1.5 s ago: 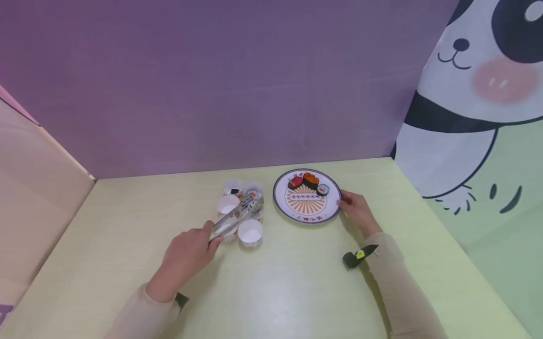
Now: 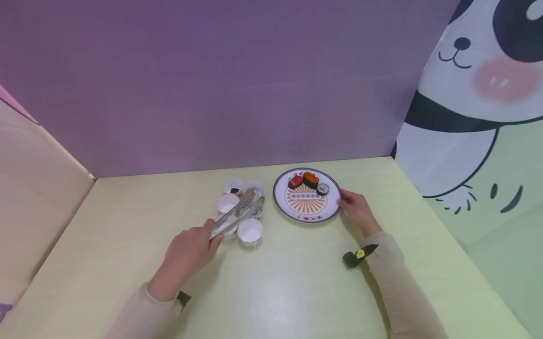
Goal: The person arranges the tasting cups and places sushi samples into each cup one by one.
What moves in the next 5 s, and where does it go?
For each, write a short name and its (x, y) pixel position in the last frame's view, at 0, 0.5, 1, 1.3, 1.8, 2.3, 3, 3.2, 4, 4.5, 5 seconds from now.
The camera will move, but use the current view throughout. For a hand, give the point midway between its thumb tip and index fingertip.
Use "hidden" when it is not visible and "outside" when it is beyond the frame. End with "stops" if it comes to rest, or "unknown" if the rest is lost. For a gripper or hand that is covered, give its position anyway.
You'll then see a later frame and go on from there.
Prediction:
metal tongs: (236, 215) (244, 212) (254, 203) (258, 200) (264, 198) (270, 195) (271, 194) (273, 193) (279, 190) stops
left hand: (218, 235) (228, 228) (237, 219) (242, 214) (248, 207) (256, 205) (259, 204) (261, 205) (268, 202) (269, 198) (269, 197)

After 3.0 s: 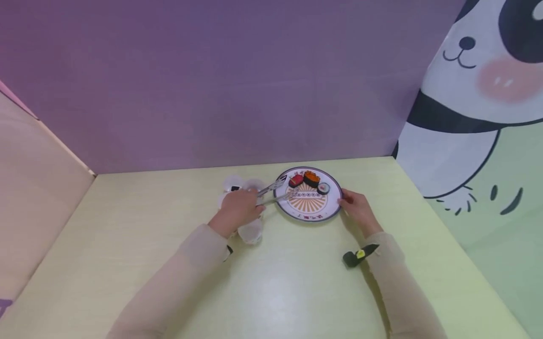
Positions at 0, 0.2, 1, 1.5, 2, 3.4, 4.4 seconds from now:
metal tongs: (272, 193) (275, 191) (280, 189) (282, 187) (281, 186) (275, 191) (249, 197)
red-topped nigiri sushi: (296, 181) (296, 181) (296, 181) (296, 180) (295, 179) (292, 182) (270, 186)
left hand: (261, 203) (263, 203) (269, 201) (270, 196) (270, 196) (263, 203) (236, 208)

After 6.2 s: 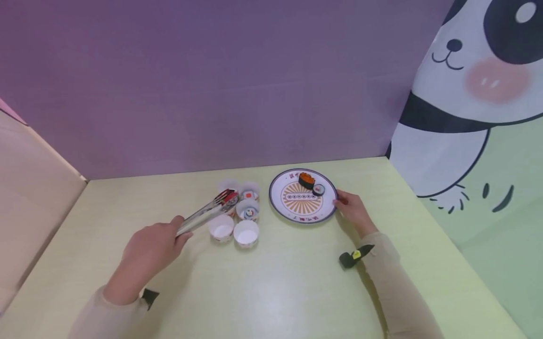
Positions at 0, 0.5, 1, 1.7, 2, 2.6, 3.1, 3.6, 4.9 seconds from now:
metal tongs: (205, 214) (200, 216) (201, 214) (205, 214) (205, 213) (203, 209) (217, 207) (238, 206) (294, 205)
left hand: (188, 233) (183, 235) (184, 233) (187, 233) (188, 232) (190, 228) (202, 223) (223, 218) (278, 215)

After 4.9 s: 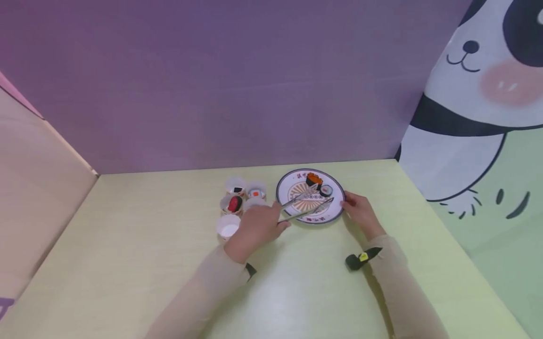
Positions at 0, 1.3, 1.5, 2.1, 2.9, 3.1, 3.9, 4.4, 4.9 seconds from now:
metal tongs: (301, 205) (318, 201) (317, 202) (316, 199) (316, 198) (316, 198) (313, 200) (306, 202) (288, 202)
maki roll with pink center: (326, 190) (326, 190) (326, 190) (326, 191) (325, 191) (326, 191) (325, 191) (322, 192) (306, 192)
left hand: (285, 214) (304, 208) (303, 208) (304, 209) (304, 209) (304, 210) (300, 209) (292, 214) (274, 219)

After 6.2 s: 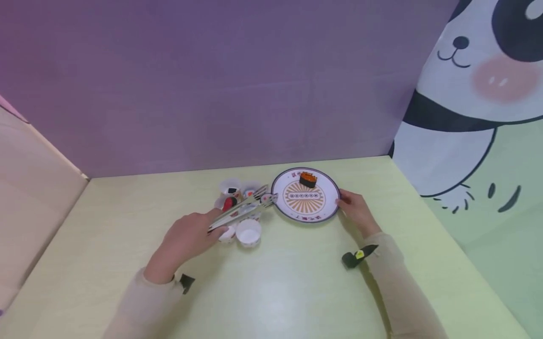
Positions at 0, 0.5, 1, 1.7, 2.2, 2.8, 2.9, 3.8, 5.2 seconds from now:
metal tongs: (240, 209) (230, 220) (224, 226) (219, 233) (221, 237) (215, 237) (215, 238) (219, 237) (256, 209)
maki roll with pink center: (266, 200) (260, 211) (257, 219) (252, 226) (254, 231) (250, 229) (250, 231) (252, 239) (252, 239)
left hand: (226, 224) (216, 233) (208, 240) (204, 246) (205, 248) (200, 248) (200, 249) (203, 248) (239, 228)

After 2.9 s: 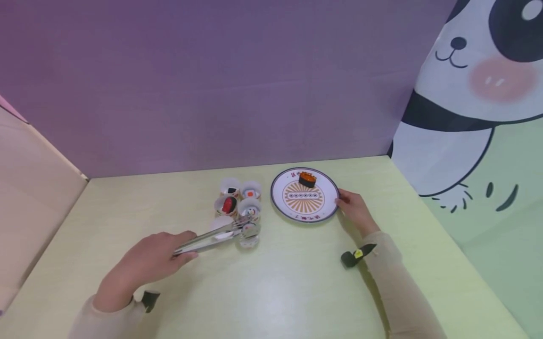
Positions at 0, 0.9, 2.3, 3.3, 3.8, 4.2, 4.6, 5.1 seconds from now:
metal tongs: (215, 237) (219, 236) (255, 209) (283, 201) (289, 198) (290, 198) (294, 195) (294, 196)
left hand: (200, 249) (203, 248) (238, 227) (269, 216) (274, 209) (277, 206) (281, 202) (282, 205)

